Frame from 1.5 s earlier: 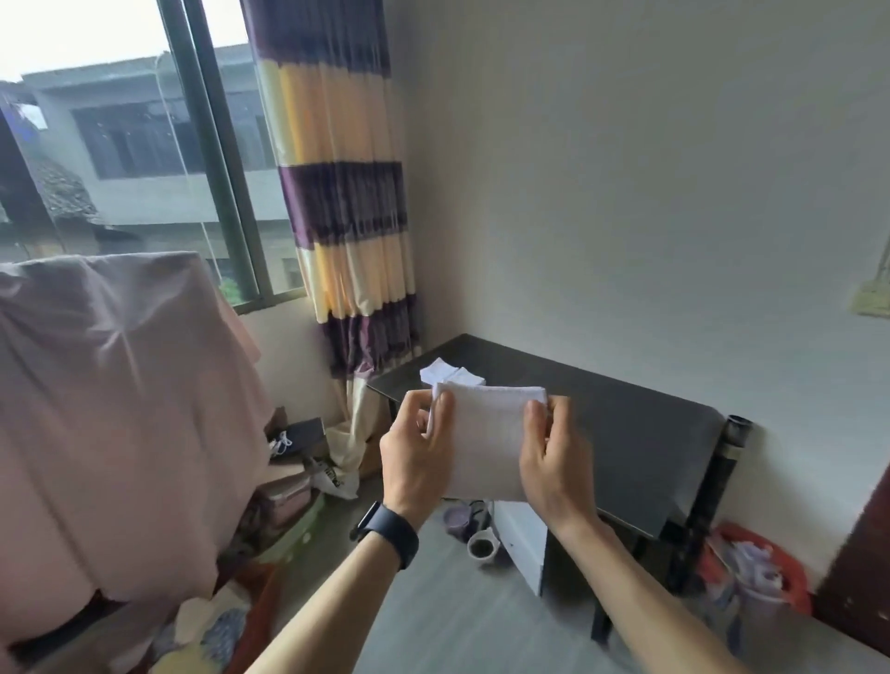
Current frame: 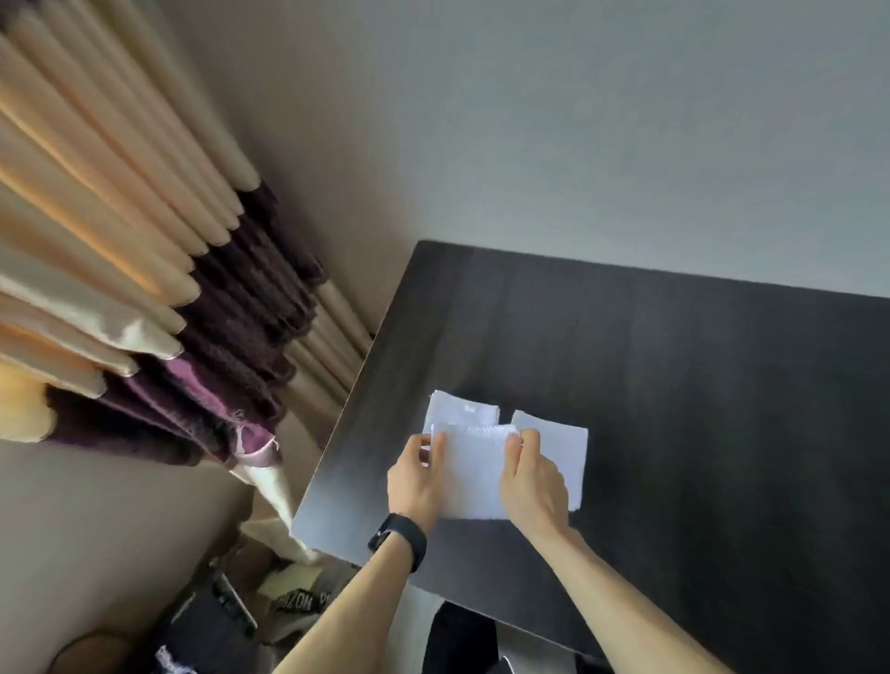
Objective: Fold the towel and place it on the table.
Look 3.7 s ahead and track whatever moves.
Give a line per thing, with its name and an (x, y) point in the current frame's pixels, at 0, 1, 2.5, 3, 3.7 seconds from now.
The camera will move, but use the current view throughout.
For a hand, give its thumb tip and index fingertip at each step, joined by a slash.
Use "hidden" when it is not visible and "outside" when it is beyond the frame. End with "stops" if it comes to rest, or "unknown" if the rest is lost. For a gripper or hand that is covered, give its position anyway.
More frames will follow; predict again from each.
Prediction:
folded white towel: (473, 471) (451, 426) (464, 431) (464, 414) (462, 270)
folded white towel: (553, 457) (553, 457) (553, 457) (537, 431) (518, 279)
left hand: (439, 430)/(444, 449) (438, 406)/(423, 400) (472, 476)/(465, 425) (447, 451)/(472, 416) (456, 292)/(471, 267)
right hand: (516, 436)/(517, 447) (477, 418)/(504, 407) (520, 496)/(550, 455) (536, 477)/(534, 437) (512, 307)/(513, 279)

